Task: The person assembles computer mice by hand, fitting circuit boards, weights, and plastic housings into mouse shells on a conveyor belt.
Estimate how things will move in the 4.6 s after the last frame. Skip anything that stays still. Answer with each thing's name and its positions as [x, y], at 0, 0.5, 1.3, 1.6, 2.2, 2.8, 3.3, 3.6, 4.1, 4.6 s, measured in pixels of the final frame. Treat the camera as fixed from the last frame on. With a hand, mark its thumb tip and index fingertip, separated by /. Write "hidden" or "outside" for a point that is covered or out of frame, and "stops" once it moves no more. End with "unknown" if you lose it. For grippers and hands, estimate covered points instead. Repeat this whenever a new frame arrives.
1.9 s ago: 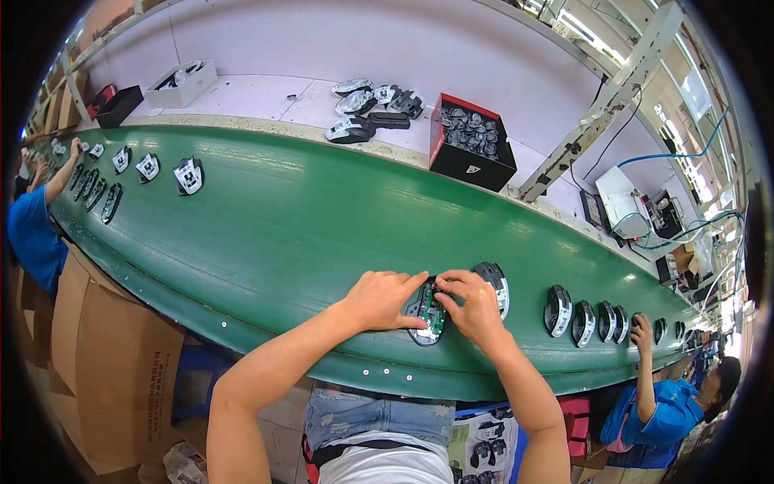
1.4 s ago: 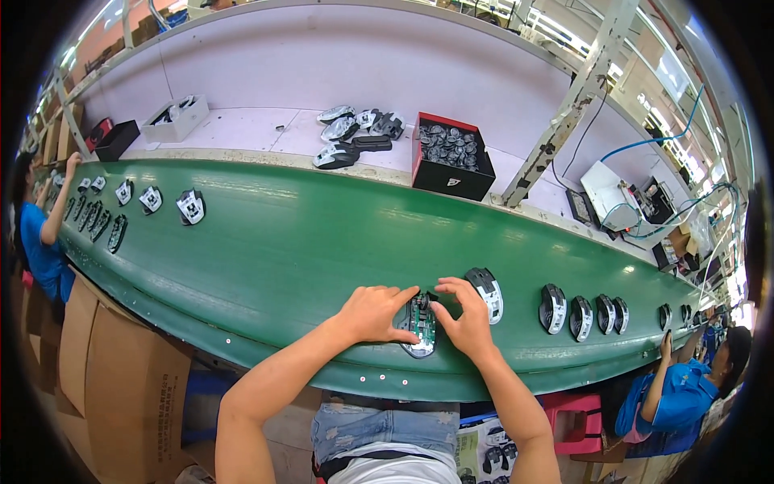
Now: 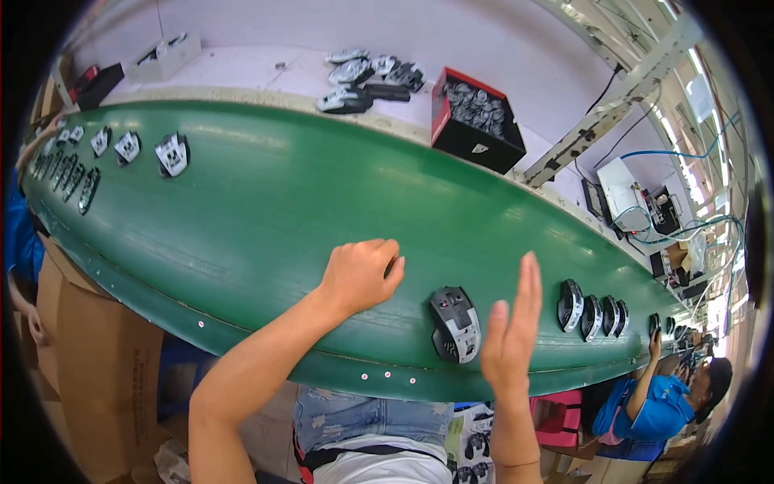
black and silver mouse top shell: [455, 322] [456, 317] [522, 324] [531, 309] [586, 318] stops
mouse base with circuit board: [449, 332] [452, 325] [511, 326] [521, 312] hidden hidden hidden hidden hidden hidden
handful of scroll wheels: [391, 266] [399, 266] [379, 267] [377, 265] [405, 253] [451, 280] [449, 274] [452, 274] [454, 284] [447, 290]
left hand: [399, 260]/[386, 264] [403, 259]/[393, 260] [396, 261]/[385, 264] [394, 259]/[384, 263] [416, 227]/[418, 240] [452, 270]/[452, 244] [450, 275]/[455, 249] [444, 273]/[452, 247] [457, 280]/[462, 263] [440, 289]/[462, 272]
right hand: [494, 301]/[527, 259] [450, 322]/[453, 292] [493, 328]/[506, 291] [511, 311]/[517, 282] [410, 292]/[436, 244] [440, 280]/[449, 259] [445, 284]/[454, 257] [445, 285]/[455, 264] [440, 292]/[456, 268] [429, 306]/[447, 291]

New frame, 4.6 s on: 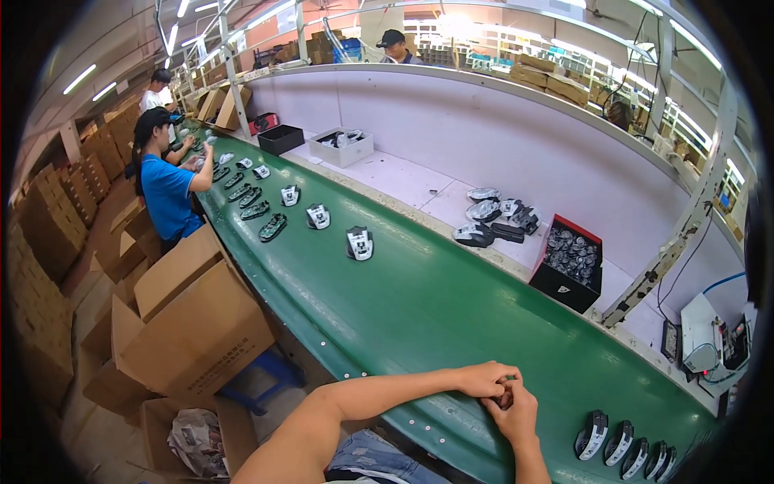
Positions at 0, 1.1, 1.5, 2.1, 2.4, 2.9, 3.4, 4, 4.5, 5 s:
mouse base with circuit board: [272, 226] [272, 226] [272, 226] [272, 226] [272, 226] [272, 226] [272, 226] [287, 234] [334, 268] [491, 378]
handful of scroll wheels: [503, 392] [494, 375] [493, 373] hidden hidden hidden hidden hidden hidden hidden
small scroll wheel: hidden [511, 378] [515, 377] [524, 388] [522, 363] hidden hidden [519, 369] [511, 368] [535, 365]
left hand: [498, 390]/[520, 383] [505, 381]/[513, 372] [511, 380]/[510, 377] [509, 348]/[508, 348] [517, 355]/[511, 365] [519, 364]/[508, 379] [523, 360]/[511, 378] [290, 238]/[268, 233] [334, 296]/[323, 285] [475, 395]/[476, 392]
right hand: [485, 400]/[502, 392] [511, 385]/[518, 379] [520, 382]/[525, 376] [530, 390]/[529, 386] [526, 366]/[524, 362] [515, 375]/[513, 372] [521, 370]/[521, 374] [522, 369]/[521, 371] [515, 368]/[515, 370] [540, 366]/[541, 354]

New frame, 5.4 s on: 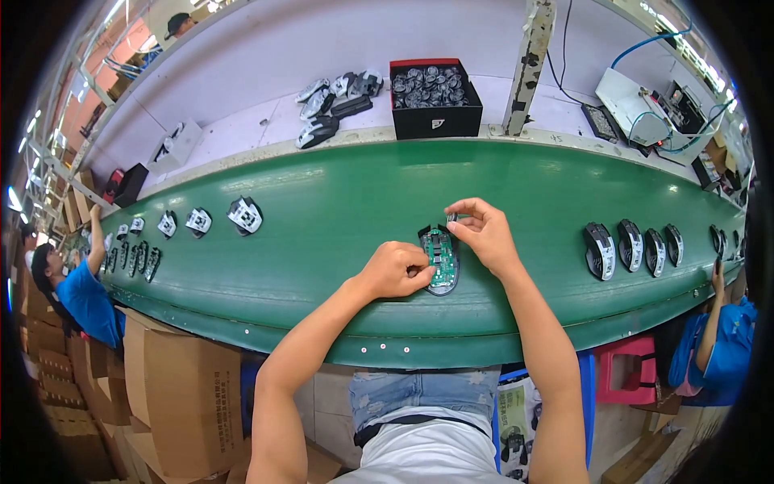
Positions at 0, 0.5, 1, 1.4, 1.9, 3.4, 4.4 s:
black and silver mouse top shell: [244, 215] [244, 215] [244, 215] [244, 215] [244, 215] [402, 268] [451, 249]
small scroll wheel: [452, 218] [446, 235] [451, 238] [450, 241] [438, 230] hidden hidden
left hand: [431, 273]/[414, 275] [429, 274]/[433, 248] [435, 280]/[443, 257] [435, 280]/[445, 259] [427, 272]/[440, 251] [393, 249]/[381, 245] [379, 233]/[375, 232]
right hand: [449, 227]/[448, 210] [450, 244]/[449, 227] [457, 244]/[457, 230] [458, 247]/[453, 230] [443, 233]/[437, 210] [393, 286]/[397, 231] [450, 255]/[455, 225]

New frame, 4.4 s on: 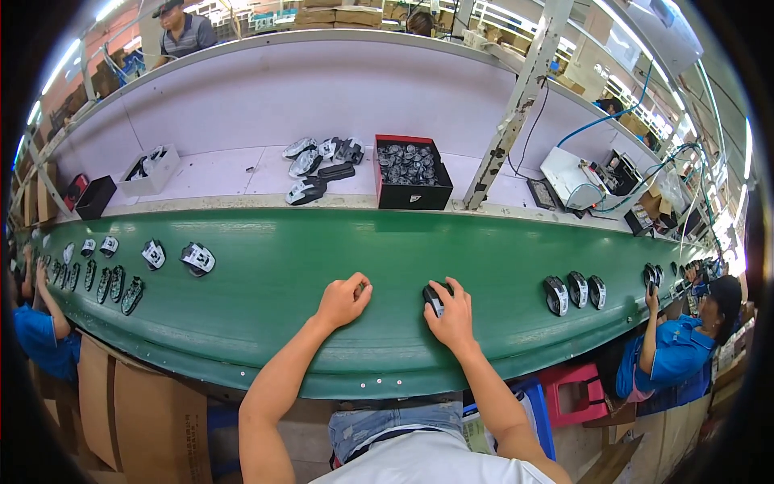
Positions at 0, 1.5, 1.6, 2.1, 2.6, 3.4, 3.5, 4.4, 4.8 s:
black and silver mouse top shell: [435, 300] [444, 307] [444, 307] [444, 307] [459, 297] [470, 306] [473, 305] [496, 280] [499, 293]
mouse base with circuit board: [433, 305] [432, 315] [432, 315] [432, 315] [452, 307] [467, 312] [470, 310] [493, 278] [497, 292]
handful of scroll wheels: [359, 290] [381, 301] [378, 301] [380, 300] [378, 302] [375, 306] [376, 302] [366, 302] [364, 301]
left hand: [369, 287]/[365, 287] [384, 300]/[380, 302] [383, 298]/[379, 301] [384, 299]/[380, 303] [394, 295]/[389, 296] [382, 303]/[380, 305] [385, 299]/[383, 300] [379, 299]/[376, 300] [378, 298]/[375, 299]
right hand: [429, 307]/[433, 282] [454, 276]/[452, 261] [457, 263]/[456, 244] [457, 265]/[458, 249] [453, 274]/[455, 259] [462, 268]/[464, 257] [474, 272]/[472, 262] [510, 269]/[490, 262] [520, 272]/[483, 263]

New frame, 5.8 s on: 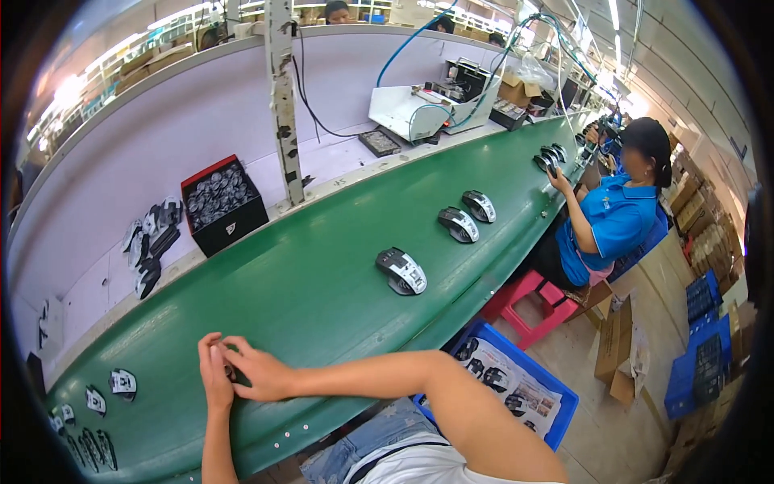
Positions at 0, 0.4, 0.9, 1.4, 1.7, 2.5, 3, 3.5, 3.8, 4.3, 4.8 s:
black and silver mouse top shell: [122, 384] [122, 384] [122, 384] [147, 357] [148, 368] stops
mouse base with circuit board: [106, 449] [106, 449] [106, 449] [106, 449] [109, 450] [289, 348] [293, 340] [311, 330] [301, 326] [284, 330] [285, 329]
small scroll wheel: hidden hidden [262, 342] [268, 331] [263, 335] [302, 284] [289, 310] [296, 294] [301, 286] [292, 305] [288, 308]
left hand: [214, 346]/[217, 335] [240, 355]/[243, 349] [114, 377]/[104, 392] [143, 354]/[127, 348] [116, 446]/[105, 447] [301, 355]/[291, 342] [288, 338]/[279, 324] [321, 364]/[318, 342] [319, 360]/[312, 341] [313, 356]/[301, 342] [311, 356]/[303, 341]
right hand: [232, 387]/[220, 354] [244, 376]/[236, 356] [257, 347]/[261, 340] [262, 341]/[255, 334] [250, 340]/[247, 339] [297, 290]/[293, 273] [290, 320]/[291, 301] [295, 283]/[293, 285] [297, 295]/[289, 286] [294, 311]/[286, 299] [296, 311]/[277, 297]

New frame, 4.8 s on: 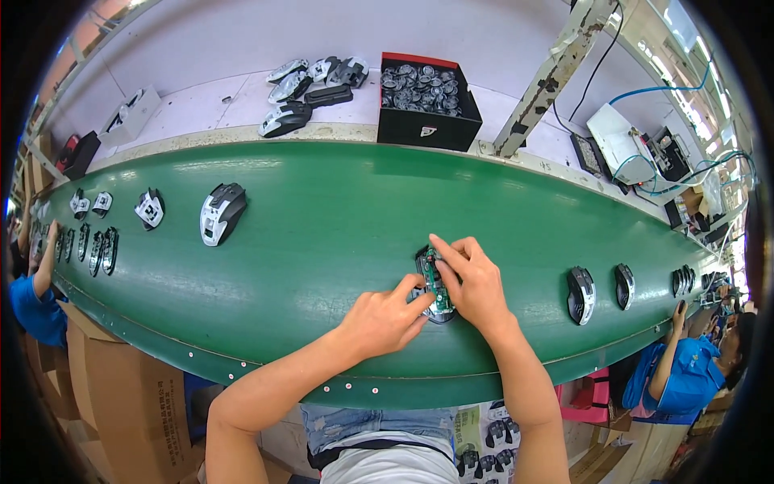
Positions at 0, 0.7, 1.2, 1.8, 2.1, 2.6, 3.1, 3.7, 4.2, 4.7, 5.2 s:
black and silver mouse top shell: [223, 214] [223, 214] [223, 214] [223, 214] [223, 214] [245, 202] [287, 214] [428, 280] [473, 251] [446, 286] [445, 289]
mouse base with circuit board: [434, 284] [440, 288] [440, 290] [443, 287] [444, 289] [427, 287] [433, 289] [436, 289] [440, 289] [441, 300] [445, 304]
small scroll wheel: [435, 255] [436, 260] [439, 263] [448, 265] [450, 265] [434, 267] [434, 267] [434, 267] [434, 267] hidden hidden
left hand: [423, 318]/[428, 299] [423, 321]/[432, 305] [421, 317]/[429, 305] [422, 313]/[432, 302] [419, 313]/[430, 300] [263, 210]/[222, 199] [303, 222]/[259, 209] [428, 328]/[425, 294] [387, 267]/[387, 245] [388, 265]/[387, 253] [405, 263]/[401, 257]
right hand: [442, 265]/[436, 239] [450, 268]/[437, 248] [451, 269]/[451, 257] [447, 266]/[448, 253] [450, 272]/[445, 246] [427, 271]/[427, 249] [440, 263]/[441, 243] [417, 306]/[423, 232] [459, 257]/[477, 216] [436, 280]/[453, 240] [443, 274]/[438, 244]

